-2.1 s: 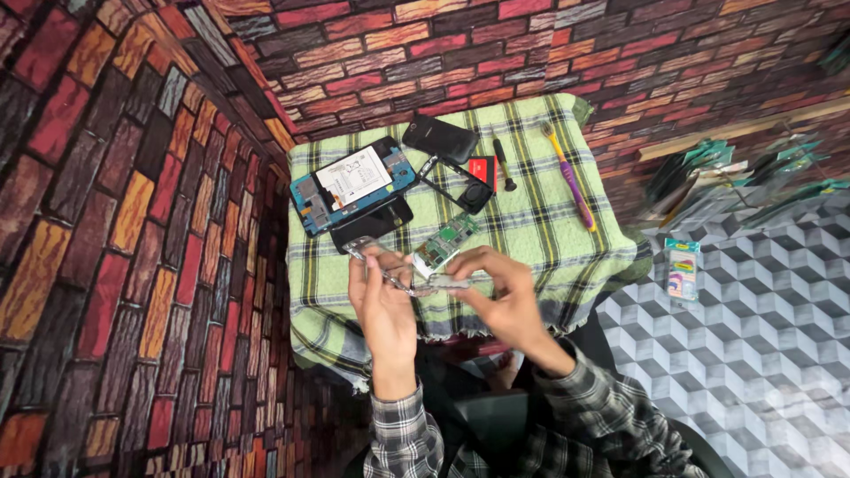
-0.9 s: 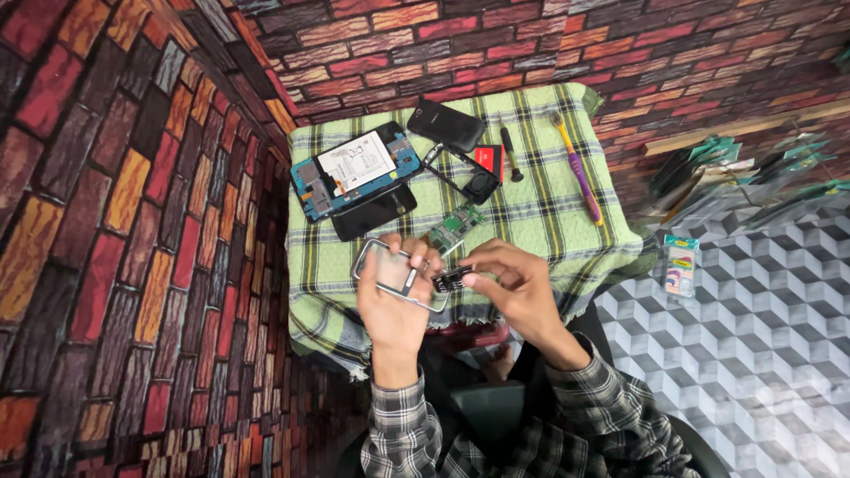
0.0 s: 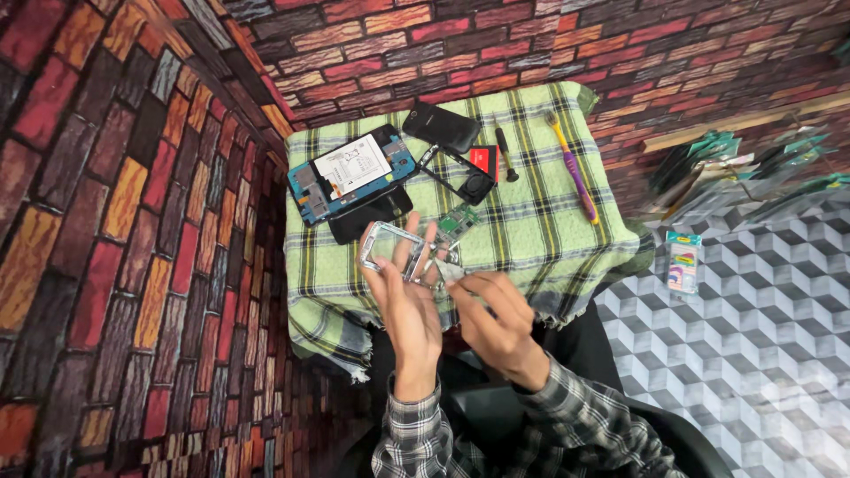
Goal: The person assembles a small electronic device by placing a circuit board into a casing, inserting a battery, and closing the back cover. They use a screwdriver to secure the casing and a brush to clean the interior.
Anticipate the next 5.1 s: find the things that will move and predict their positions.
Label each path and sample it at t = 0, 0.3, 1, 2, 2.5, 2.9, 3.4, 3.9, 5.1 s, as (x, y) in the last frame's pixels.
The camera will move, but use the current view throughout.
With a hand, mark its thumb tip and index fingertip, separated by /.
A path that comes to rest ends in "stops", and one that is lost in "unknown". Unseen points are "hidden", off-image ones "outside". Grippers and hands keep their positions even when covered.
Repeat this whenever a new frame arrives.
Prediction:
silver phone front casing: (402, 255) (423, 255) (418, 189) (431, 211) stops
phone keypad: (449, 274) (449, 267) (440, 210) (444, 240) stops
left hand: (377, 259)/(376, 226) (405, 253)/(401, 223) (430, 190)/(414, 151) (432, 232)/(427, 213) (441, 244)/(433, 227) (437, 239)/(428, 231) (438, 240)/(430, 239) (440, 238)/(428, 249) (451, 244)/(432, 248)
right hand: (463, 292)/(454, 282) (444, 302)/(437, 287) (436, 219)/(437, 202) (452, 237)/(448, 221) (455, 243)/(455, 231) (452, 233)/(456, 215) (454, 245)/(457, 233) (459, 246)/(463, 228) (457, 233)/(461, 229)

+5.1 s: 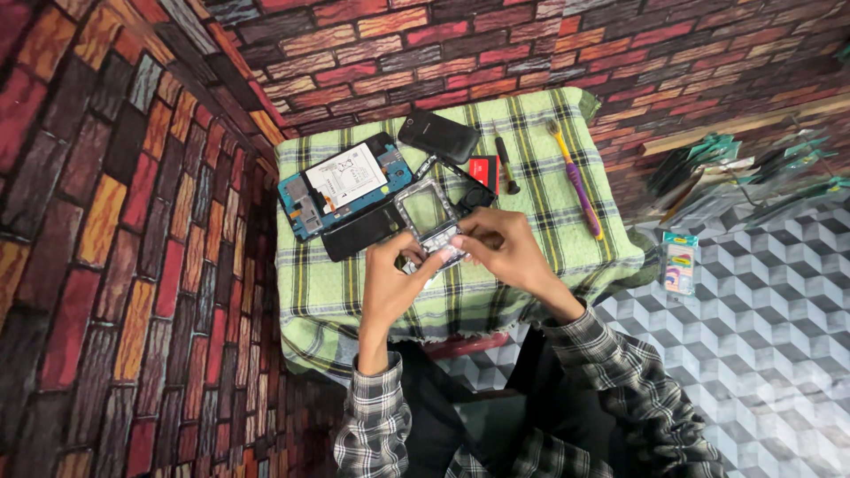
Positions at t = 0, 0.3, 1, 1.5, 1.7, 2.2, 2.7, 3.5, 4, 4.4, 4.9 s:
silver phone front casing: (430, 222) (430, 225) (431, 230) (392, 220) (384, 212) (408, 215) (405, 214) (424, 261) (430, 254) (428, 249) (420, 251)
phone keypad: (444, 246) (440, 247) (436, 254) (418, 234) (411, 229) (424, 236) (426, 231) (439, 261) (446, 254) (444, 247) (441, 248)
left hand: (448, 251)/(428, 256) (442, 253)/(428, 257) (434, 244)/(418, 251) (403, 231)/(401, 225) (396, 229)/(393, 220) (415, 233)/(413, 231) (413, 232)/(382, 207) (427, 292)/(418, 234) (433, 284)/(427, 226) (432, 274)/(425, 222) (431, 274)/(417, 222)
right hand: (454, 240)/(459, 236) (451, 244)/(456, 240) (449, 245)/(459, 243) (452, 246)/(447, 223) (442, 264)/(430, 233) (436, 244)/(436, 226) (438, 239)/(439, 226) (459, 255)/(436, 240) (463, 250)/(439, 235) (451, 240)/(435, 223) (442, 270)/(428, 242)

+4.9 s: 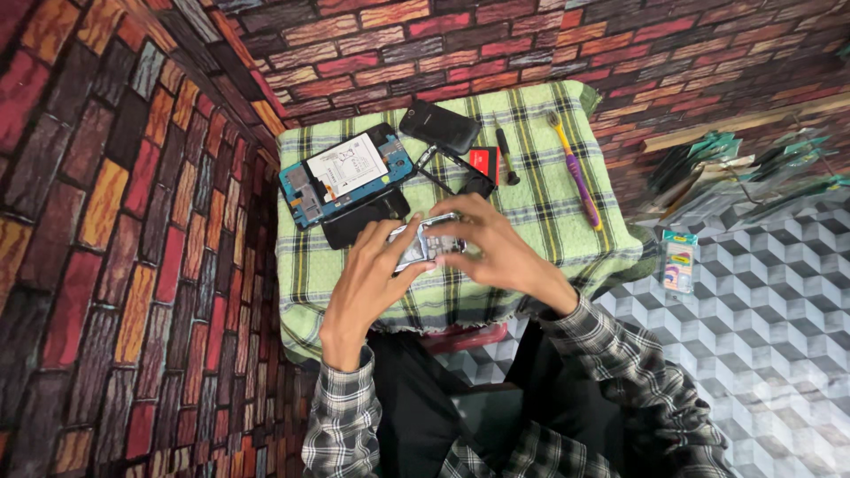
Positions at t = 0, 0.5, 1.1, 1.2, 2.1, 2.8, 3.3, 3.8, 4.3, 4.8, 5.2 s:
silver phone front casing: (420, 244) (418, 249) (396, 267) (390, 269) (364, 264) (377, 257) (374, 257) (336, 268) (396, 259) stops
phone keypad: (441, 242) (436, 238) (418, 246) (411, 247) (391, 249) (390, 250) (390, 249) (387, 260) (447, 216) (412, 254) (417, 252)
green circuit board: (428, 256) (428, 256) (428, 256) (428, 256) (433, 250) (454, 220) (475, 193) (488, 186) stops
black phone inner frame: (454, 173) (454, 173) (454, 173) (454, 173) (454, 173) (464, 164) (472, 150) (468, 156) stops
red phone battery: (482, 161) (482, 161) (482, 161) (482, 161) (482, 161) (477, 163) (516, 134) (497, 133) stops
black screwdriver: (506, 157) (506, 157) (506, 157) (506, 157) (506, 157) (506, 157) (524, 137) (530, 150) stops
left hand: (430, 267)/(418, 215) (424, 272)/(422, 217) (412, 283)/(403, 235) (405, 284)/(395, 234) (372, 285)/(365, 237) (381, 274)/(372, 233) (380, 276)/(367, 232) (342, 287)/(324, 245) (399, 277)/(385, 234) (398, 287)/(388, 243) (413, 283)/(397, 249)
right hand: (442, 264)/(428, 235) (440, 264)/(430, 241) (431, 252)/(422, 241) (427, 255)/(416, 245) (451, 263)/(430, 227) (467, 235)/(452, 203) (482, 210)/(478, 180) (396, 279)/(377, 247) (461, 223)/(456, 213) (439, 278)/(418, 259) (436, 281)/(420, 262)

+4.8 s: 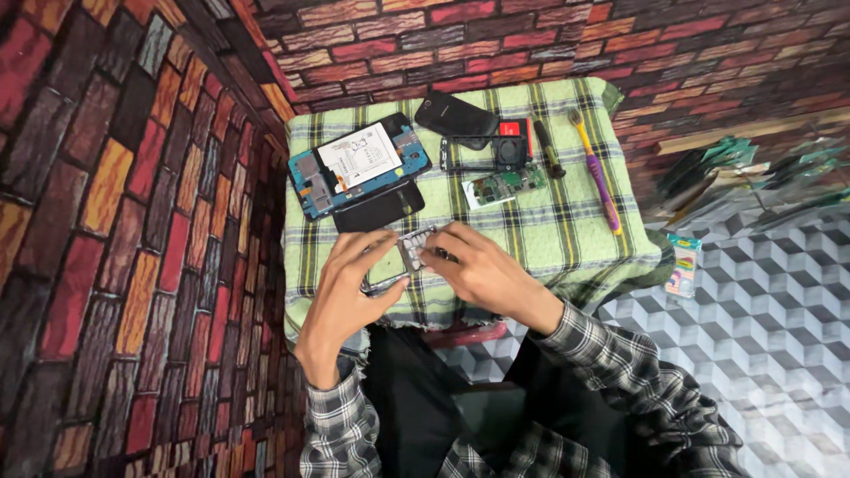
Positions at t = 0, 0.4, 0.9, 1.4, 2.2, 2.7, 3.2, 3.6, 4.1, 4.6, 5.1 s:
silver phone front casing: (398, 260) (405, 258) (407, 260) (409, 259) (409, 260) (413, 259) stops
phone keypad: (418, 248) (423, 247) (425, 250) (425, 248) (429, 251) (435, 250) (470, 223) (467, 221) (467, 222) (432, 250) (433, 247)
left hand: (402, 282)/(395, 236) (418, 278)/(403, 243) (418, 281)/(405, 246) (419, 283)/(406, 248) (422, 281)/(405, 220) (423, 283)/(405, 223) (425, 281)/(407, 225) stops
right hand: (445, 274)/(424, 254) (441, 277)/(427, 257) (436, 275)/(432, 255) (458, 282)/(427, 259) (434, 275)/(424, 257) (439, 276)/(452, 256) (475, 260)/(471, 237) (471, 242)/(485, 230) (466, 243)/(458, 202) (444, 271)/(426, 243) (441, 270)/(426, 253)

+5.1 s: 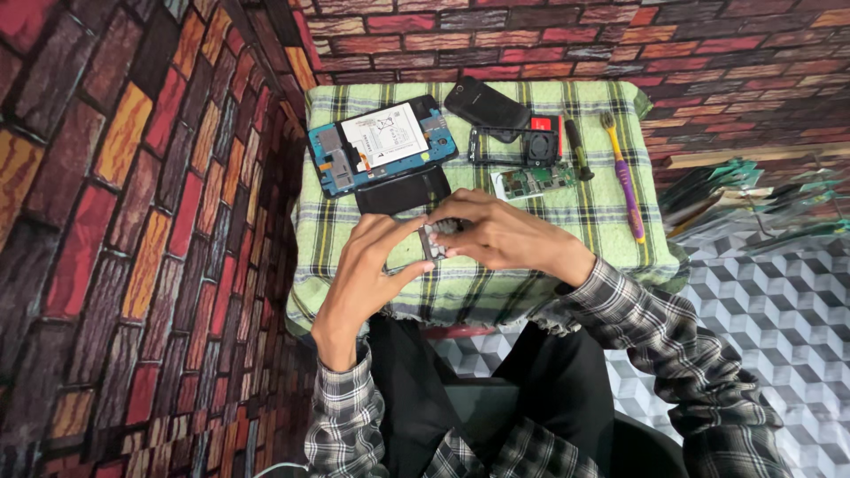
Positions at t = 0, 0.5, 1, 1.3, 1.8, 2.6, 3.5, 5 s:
silver phone front casing: (424, 244) (427, 241) (420, 237) (419, 238) (420, 232) (421, 227) (425, 223) (431, 225)
phone keypad: (441, 238) (447, 234) (440, 233) (440, 237) (442, 226) (438, 221) (440, 217) (448, 221)
green circuit board: (534, 181) (534, 181) (534, 181) (534, 181) (534, 181) (534, 181) (534, 181) (515, 186)
left hand: (429, 269)/(419, 218) (430, 266)/(428, 215) (431, 242)/(420, 218) (422, 235)/(416, 219) (426, 225)/(410, 220) (417, 227)/(402, 216) (434, 243)/(425, 231) (436, 243)/(431, 230)
right hand: (447, 262)/(433, 243) (438, 250)/(426, 206) (435, 239)/(429, 221) (430, 239)/(419, 221) (435, 235)/(428, 209) (479, 230)/(474, 217) (473, 232)/(467, 218) (508, 202)/(502, 176)

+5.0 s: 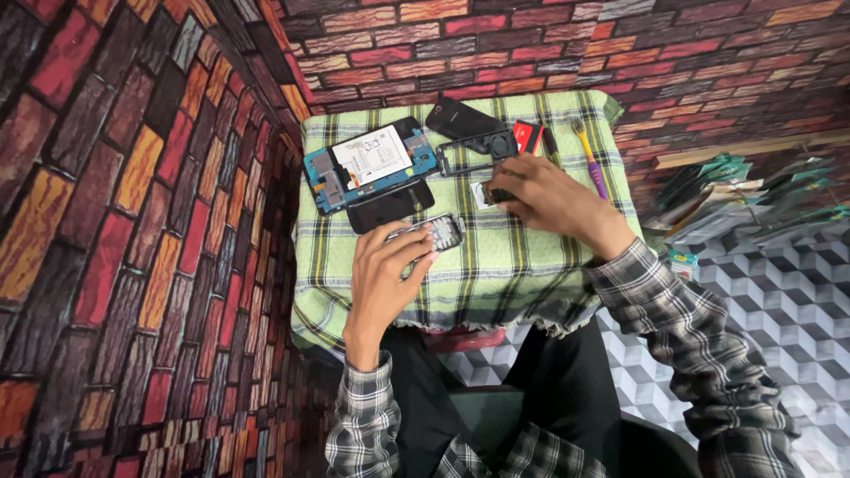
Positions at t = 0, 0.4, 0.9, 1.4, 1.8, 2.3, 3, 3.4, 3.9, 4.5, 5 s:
silver phone front casing: (428, 238) (428, 236) (429, 235) (395, 254) (391, 260) (390, 261) (391, 260) (389, 250) (419, 237) (432, 243) (436, 245)
green circuit board: (497, 193) (505, 197) (491, 202) (423, 241) (419, 248) (414, 247) (416, 248) (415, 243) (437, 235) (444, 238) (446, 238)
left hand: (433, 255)/(429, 242) (434, 253)/(428, 243) (434, 255)/(431, 237) (411, 266)/(387, 227) (403, 274)/(387, 234) (403, 274)/(386, 232) (402, 269)/(388, 243) (401, 259)/(386, 232) (412, 249)/(411, 230) (406, 259)/(406, 240) (420, 267)/(417, 249)
right hand: (501, 211)/(493, 187) (504, 214)/(501, 190) (490, 217)/(483, 195) (432, 260)/(417, 235) (428, 270)/(411, 245) (427, 266)/(409, 246) (422, 266)/(405, 246) (421, 257)/(412, 243) (452, 246)/(433, 220) (479, 266)/(480, 249) (483, 262)/(476, 251)

